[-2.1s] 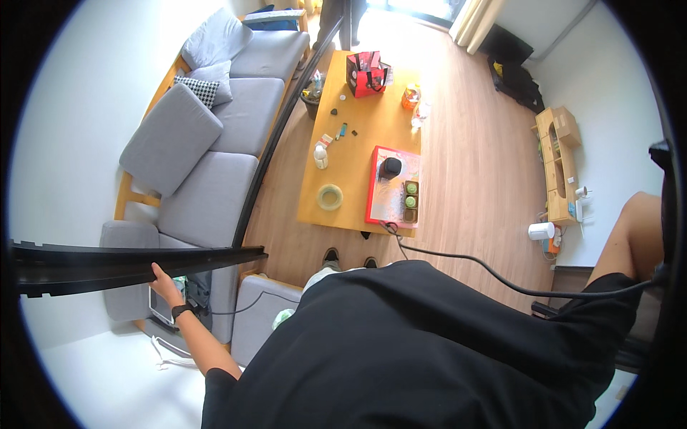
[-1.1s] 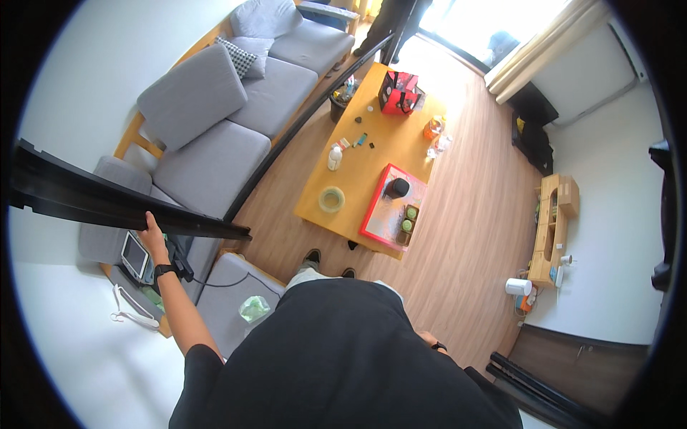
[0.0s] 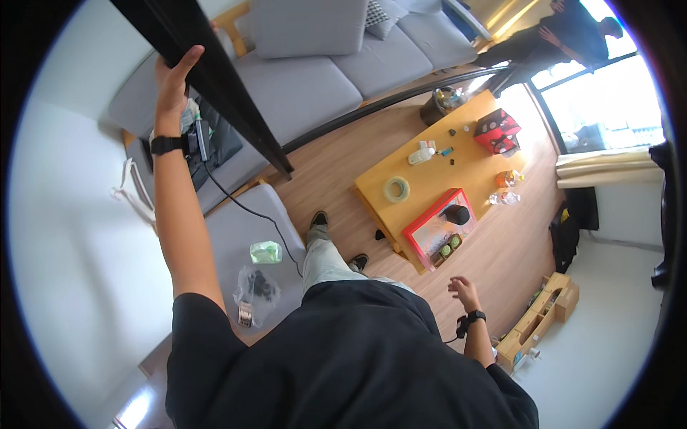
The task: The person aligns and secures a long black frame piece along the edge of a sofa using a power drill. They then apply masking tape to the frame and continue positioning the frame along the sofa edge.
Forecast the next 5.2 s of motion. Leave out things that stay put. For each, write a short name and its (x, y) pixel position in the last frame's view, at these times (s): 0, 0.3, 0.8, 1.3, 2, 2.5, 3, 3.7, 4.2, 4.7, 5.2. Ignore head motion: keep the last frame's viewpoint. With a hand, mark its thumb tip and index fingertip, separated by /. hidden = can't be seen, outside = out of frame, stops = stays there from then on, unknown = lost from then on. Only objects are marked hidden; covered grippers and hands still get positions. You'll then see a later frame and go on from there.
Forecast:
long black metal frame: (209, 73) (199, 67) (185, 76) (181, 75) (191, 66) (189, 58) (188, 55) (196, 56) (190, 64) (174, 52) (162, 51)
left hand: (202, 47)/(201, 28) (196, 46)/(189, 29) (179, 62)/(167, 45) (175, 65)/(162, 56) (183, 37)/(169, 28) (175, 23)/(164, 16) (172, 21)/(163, 15) (181, 40)/(173, 31) (171, 44)/(168, 39) (168, 45)/(159, 45) (141, 59)/(153, 53)
right hand: (455, 281)/(450, 280) (440, 270)/(436, 268) (440, 280)/(435, 279) (426, 276)/(421, 276) (416, 280)/(411, 280) (413, 282)/(409, 282) (413, 279)/(409, 279) (423, 244)/(419, 243) (423, 199)/(420, 200) (389, 164)/(387, 167) (332, 60)/(334, 63)

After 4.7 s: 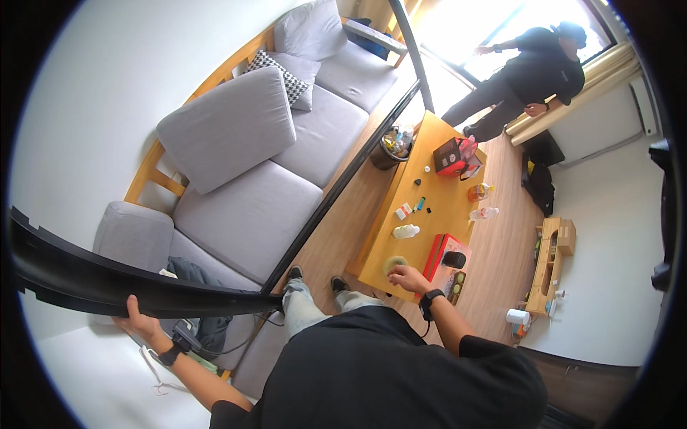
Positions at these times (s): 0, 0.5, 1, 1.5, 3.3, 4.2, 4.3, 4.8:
long black metal frame: (140, 293) (126, 295) (114, 297) (100, 290) outside outside outside outside
left hand: (130, 295)/(116, 287) (120, 326)/(115, 293) (96, 335)/(106, 258) (98, 335)/(96, 257) unknown
right hand: (392, 275)/(390, 275) (305, 224)/(305, 220) (166, 328)/(131, 264) (155, 331)/(133, 265) (284, 419)/(241, 401) (265, 413)/(216, 388) (266, 414)/(216, 391) (256, 411)/(206, 377)

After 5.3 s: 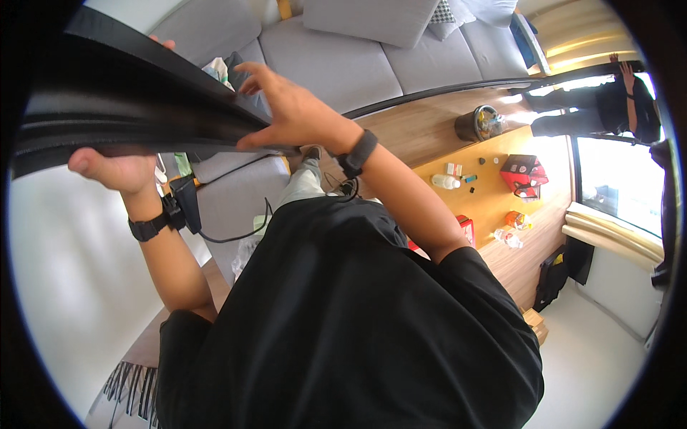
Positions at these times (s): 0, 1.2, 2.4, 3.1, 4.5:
long black metal frame: (150, 105) (168, 105) (202, 139) (195, 140) (195, 130)
left hand: (67, 177)/(107, 51) (137, 135)/(134, 80) (223, 160)/(196, 125) (240, 172)/(220, 139) (235, 148)/(227, 133)
right hand: (245, 143)/(244, 70) (403, 165)/(403, 159) (394, 169)/(393, 164) (390, 167)/(390, 163) (385, 173)/(385, 169)

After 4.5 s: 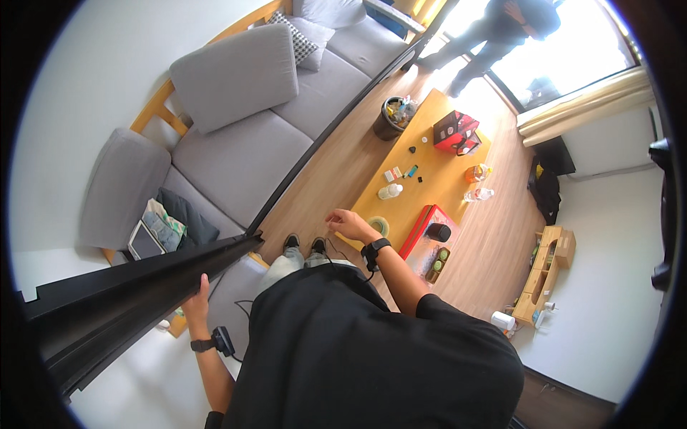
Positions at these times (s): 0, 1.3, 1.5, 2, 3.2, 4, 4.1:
long black metal frame: (166, 279) (168, 284) (165, 275) (167, 285) (158, 275) (158, 272) (155, 268)
left hand: (203, 277)/(191, 268) (201, 279)/(188, 270) (201, 274)/(188, 267) (206, 277)/(192, 270) (193, 274)/(180, 266) (190, 270)/(177, 264) (191, 268)/(175, 261)
right hand: (330, 225)/(329, 220) (316, 221)/(315, 217) (291, 211)/(289, 205) (316, 217)/(313, 211) stops

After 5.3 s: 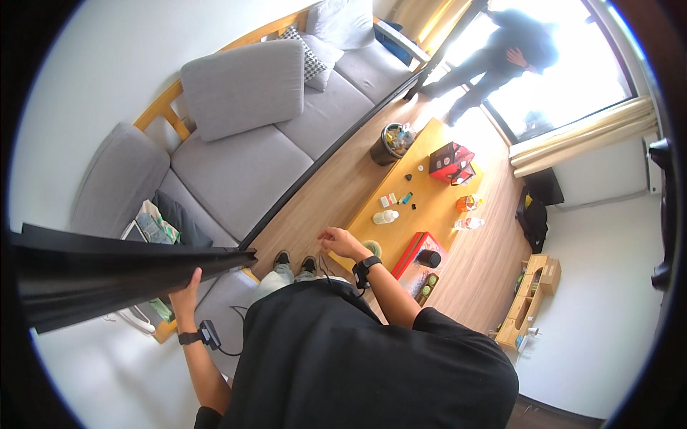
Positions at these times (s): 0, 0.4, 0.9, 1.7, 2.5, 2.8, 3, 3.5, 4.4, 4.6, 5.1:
long black metal frame: (161, 268) (151, 256) (147, 249) (143, 238) (150, 240) (149, 242) (148, 243) (148, 245) (154, 252) (152, 258) (167, 284)
left hand: (197, 270)/(185, 264) (185, 257)/(176, 254) (184, 254)/(175, 250) (174, 243)/(164, 239) (176, 245)/(163, 238) (177, 246)/(164, 238) (180, 248)/(167, 240) (180, 252)/(167, 243) (202, 284)/(175, 264) (204, 287)/(180, 267) (216, 292)/(201, 274)

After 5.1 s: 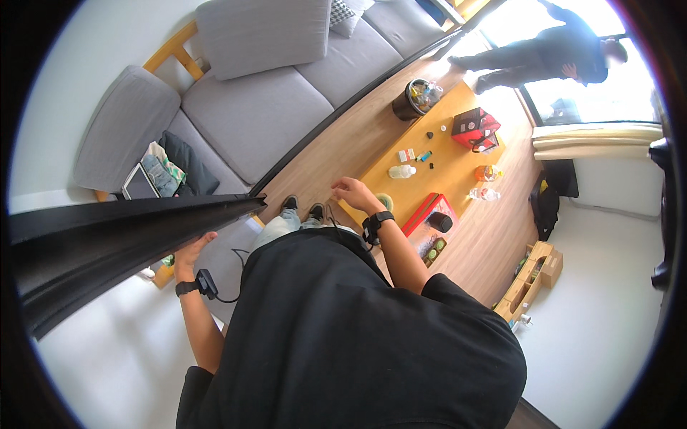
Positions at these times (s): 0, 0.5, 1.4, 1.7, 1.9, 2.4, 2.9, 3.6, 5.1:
long black metal frame: (166, 227) (177, 236) (190, 252) (168, 263) (168, 253) (146, 275) (134, 245) (135, 252) (176, 208)
left hand: (217, 236)/(203, 216) (225, 242)/(197, 208) (230, 249)/(214, 233) (211, 254)/(195, 244) (197, 264)/(182, 258) (215, 254)/(200, 246) (224, 245)/(215, 235) (225, 252)/(216, 244) (206, 223)/(198, 217)
right hand: (335, 191)/(334, 188) (335, 191)/(333, 189) (303, 197)/(299, 183) (212, 301)/(150, 235) (184, 312)/(123, 245) (173, 307)/(128, 251) (164, 295)/(121, 228) (163, 298)/(120, 239) (227, 215)/(226, 175)

